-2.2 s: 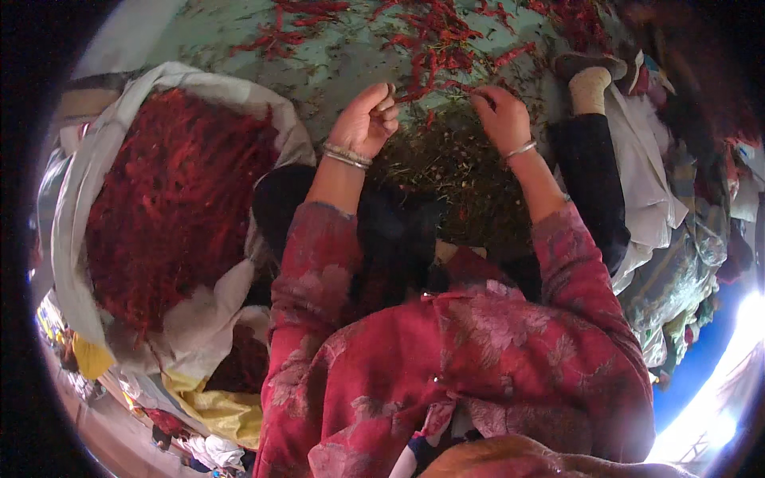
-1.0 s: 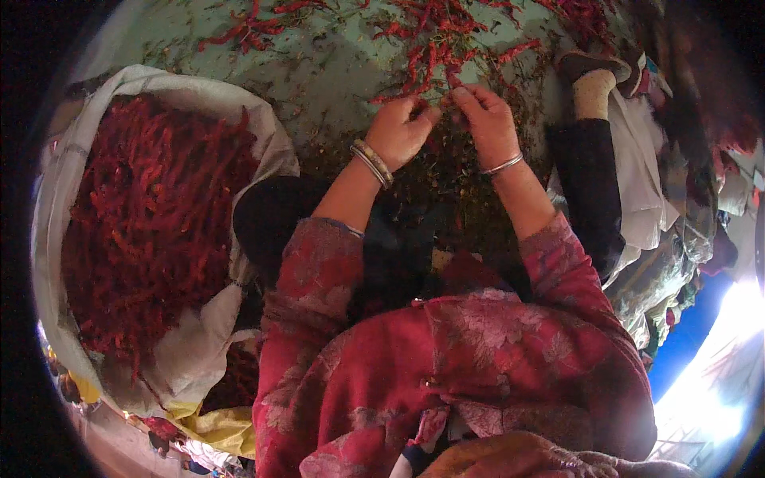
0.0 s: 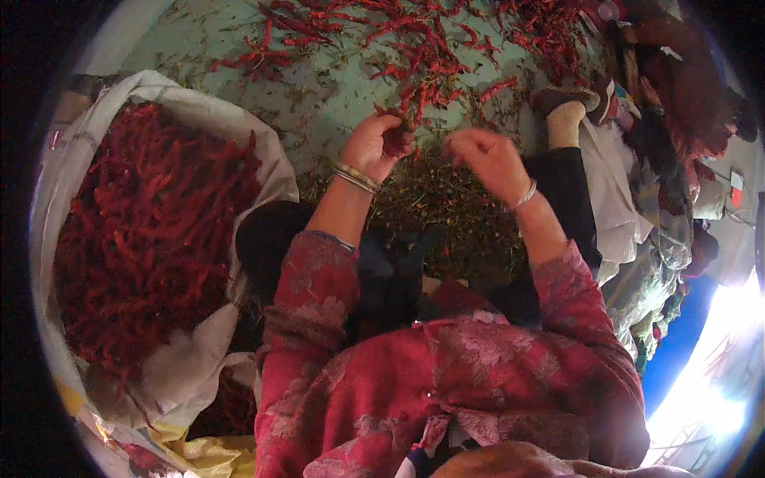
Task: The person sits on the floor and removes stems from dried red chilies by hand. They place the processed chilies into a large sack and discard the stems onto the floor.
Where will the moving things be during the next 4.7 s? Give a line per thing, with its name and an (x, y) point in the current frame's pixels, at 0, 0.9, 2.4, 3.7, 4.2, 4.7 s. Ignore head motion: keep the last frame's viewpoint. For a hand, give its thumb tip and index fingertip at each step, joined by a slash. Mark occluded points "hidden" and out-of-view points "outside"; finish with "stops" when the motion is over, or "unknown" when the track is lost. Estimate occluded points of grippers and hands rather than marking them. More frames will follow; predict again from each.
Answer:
bunch of dried red chilies: (398, 134) (408, 107) (414, 113) (406, 104) (422, 101) (398, 102)
left hand: (395, 116)/(400, 112) (430, 99)/(428, 103) (417, 94)/(422, 103) (419, 86)/(421, 88) (431, 114)/(431, 101) (398, 84)/(396, 91)
right hand: (456, 143)/(450, 147) (436, 125)/(433, 120) (453, 83)/(453, 87) (443, 115)/(440, 119) (440, 87)/(436, 92) (460, 118)/(450, 115)

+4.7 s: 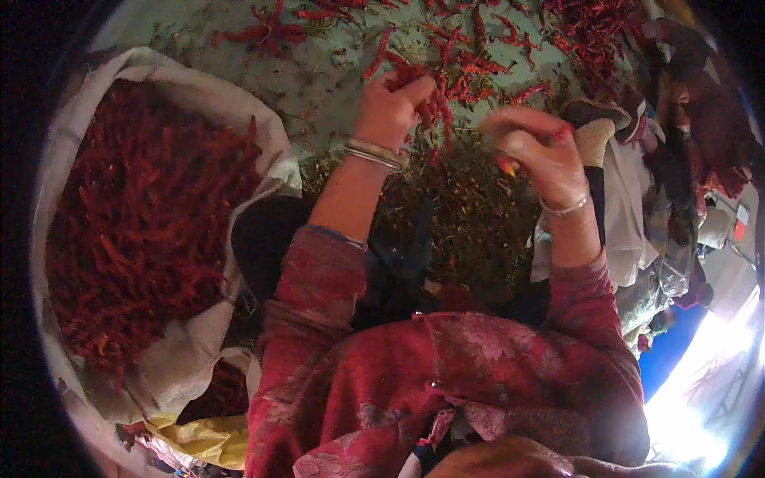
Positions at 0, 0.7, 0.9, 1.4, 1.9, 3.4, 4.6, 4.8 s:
bunch of dried red chilies: (424, 96) (426, 80) (435, 87) (438, 104) (406, 90) (403, 83) (408, 95) (389, 84)
left hand: (428, 76)/(424, 83) (449, 80)/(443, 82) (446, 86)/(442, 87) (464, 103)/(456, 106) (395, 67)/(403, 76) (416, 71)/(430, 73) (432, 84)/(435, 88) (402, 67)/(407, 75)
right hand: (499, 135)/(487, 127) (446, 115)/(444, 106) (438, 228)/(433, 230) (427, 56)/(427, 41) (422, 76)/(421, 66) (369, 2)/(371, 8) outside (417, 5)/outside

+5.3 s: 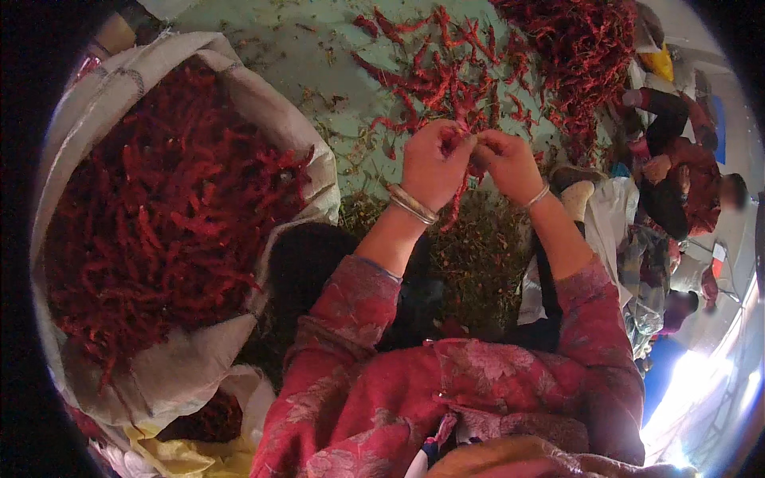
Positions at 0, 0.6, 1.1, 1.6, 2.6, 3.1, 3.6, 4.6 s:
bunch of dried red chilies: (459, 146) (448, 139) (451, 148) (444, 149) (456, 145) (440, 140) stops
left hand: (469, 135)/(461, 131) (466, 138)/(460, 144) (469, 136)/(464, 137) (447, 119)/(442, 125) (481, 153)/(474, 153) (457, 131)/(453, 131) (443, 119)/(440, 116) (459, 138)/(458, 131)
right hand: (477, 149)/(473, 143) (460, 112)/(471, 107) (473, 144)/(476, 134) (470, 164)/(470, 155) (427, 93)/(426, 80) (476, 126)/(478, 110) (473, 140)/(471, 130) (440, 105)/(448, 100)

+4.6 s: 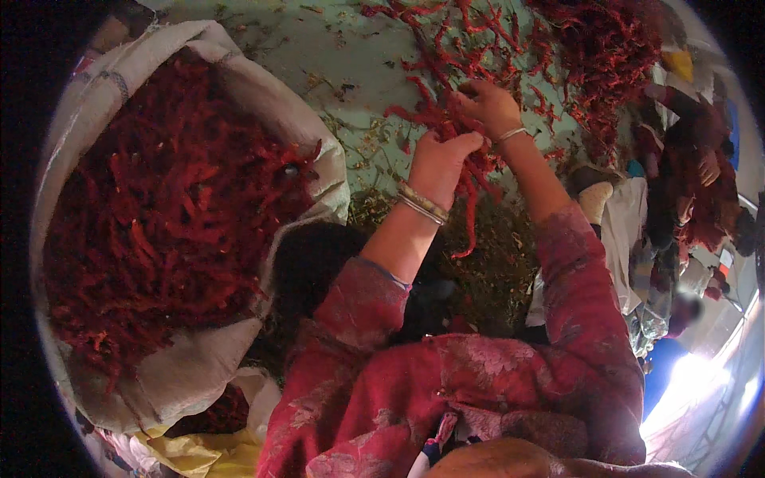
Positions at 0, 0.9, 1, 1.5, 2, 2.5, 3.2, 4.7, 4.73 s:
bunch of dried red chilies: (457, 134) (451, 130) (435, 123) (427, 122) (462, 138) (455, 136) (459, 132) (442, 125) (442, 123)
left hand: (480, 136)/(479, 128) (458, 115)/(452, 110) (449, 111)/(444, 106) (445, 116)/(443, 119) (471, 116)/(485, 121) (466, 119)/(473, 119) (479, 129)/(478, 128) (465, 130)/(464, 136) (466, 130)/(465, 136)
right hand: (457, 96)/(466, 90) (493, 156)/(488, 150) (499, 136)/(494, 138) (440, 63)/(444, 53) (499, 150)/(499, 137) (500, 176)/(498, 176) (505, 195)/(510, 200) (413, 15)/(416, 7) (412, 15)/(415, 6)

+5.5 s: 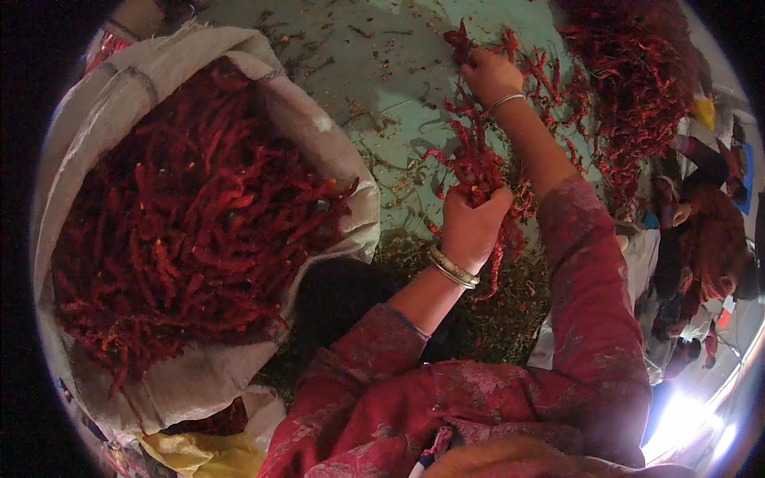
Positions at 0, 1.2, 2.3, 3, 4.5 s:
bunch of dried red chilies: (480, 179) (491, 309) hidden hidden hidden
left hand: (505, 190)/(503, 196) (510, 322)/(511, 311) (387, 458)/(387, 473) outside (161, 318)/(142, 306)
right hand: (463, 66)/(470, 60) (522, 309)/(524, 284) (495, 419)/(491, 416) (540, 410)/(533, 411) (505, 355)/(497, 353)

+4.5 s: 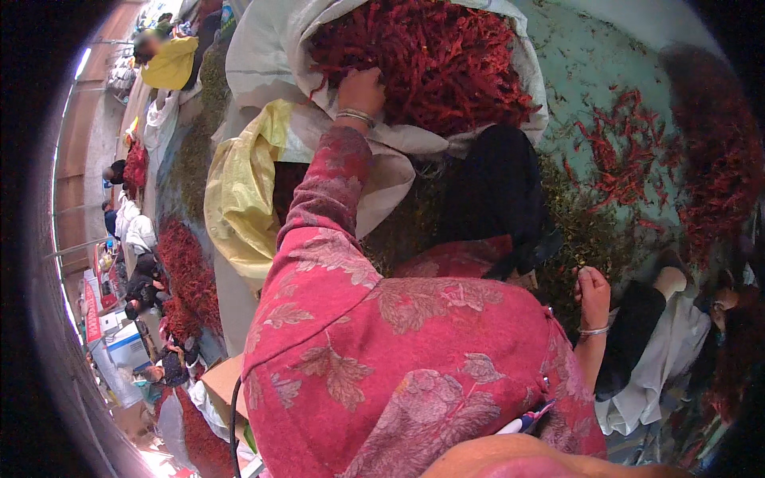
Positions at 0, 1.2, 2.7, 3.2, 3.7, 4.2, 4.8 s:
left hand: (382, 86)/(375, 72) (356, 52)/(355, 45) (295, 144)/(294, 140) (476, 136)/(480, 134) (583, 178)/(579, 180) (597, 170)/(594, 172) (607, 164)/(603, 168)
right hand: (583, 269)/(576, 271) (570, 269)/(566, 273) (568, 261)/(564, 266) (562, 268)/(558, 268) (605, 217)/(605, 215) (605, 173)/(609, 172) (603, 181)/(608, 177)

